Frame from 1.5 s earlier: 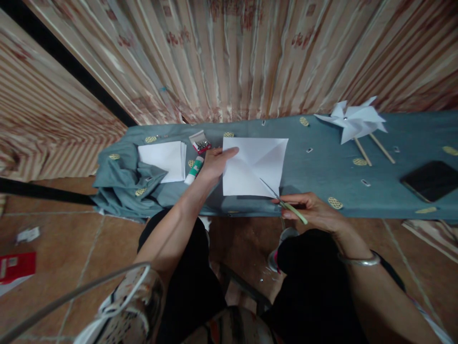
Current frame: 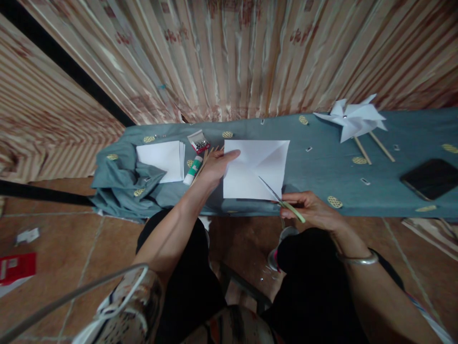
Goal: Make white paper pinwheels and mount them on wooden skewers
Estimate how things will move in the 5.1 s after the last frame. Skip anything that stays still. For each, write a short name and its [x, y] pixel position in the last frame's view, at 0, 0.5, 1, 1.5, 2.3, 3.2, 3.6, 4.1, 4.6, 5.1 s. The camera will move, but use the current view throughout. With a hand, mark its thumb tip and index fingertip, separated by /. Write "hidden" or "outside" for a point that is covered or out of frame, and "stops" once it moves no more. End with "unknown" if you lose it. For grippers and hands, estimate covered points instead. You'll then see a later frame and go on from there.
creased white paper square: [255, 169] [257, 172] [257, 173] [257, 173] [242, 135] [249, 138] [251, 146] [246, 138] stops
green-handled scissors: [282, 203] [282, 202] [281, 202] [281, 202] [270, 196] [265, 190] [263, 188] stops
left hand: [241, 152]/[240, 155] [244, 153]/[242, 158] [244, 155]/[243, 160] [245, 155]/[243, 160] [231, 140]/[225, 138] [235, 144]/[229, 142] [240, 152]/[235, 145] [235, 146]/[229, 139] [237, 146]/[231, 142] [239, 148]/[232, 144]
right hand: [279, 218]/[269, 209] [278, 218]/[268, 209] [278, 218]/[271, 213] [278, 218]/[272, 213] [268, 207]/[258, 200] [259, 196]/[253, 193] [257, 192]/[255, 198] [259, 191]/[251, 194] stops

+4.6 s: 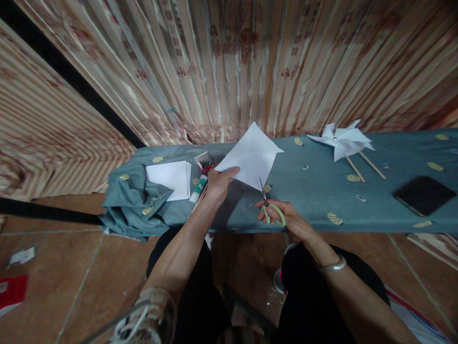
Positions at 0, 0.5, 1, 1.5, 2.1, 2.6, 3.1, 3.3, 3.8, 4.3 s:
creased white paper square: [251, 158] [252, 159] [252, 160] [250, 159] [253, 162] [256, 164] [260, 166] stops
left hand: [242, 168]/[236, 164] [243, 169]/[237, 165] [242, 169]/[236, 166] [241, 169]/[235, 165] [243, 172]/[237, 168] [247, 174]/[241, 170] stops

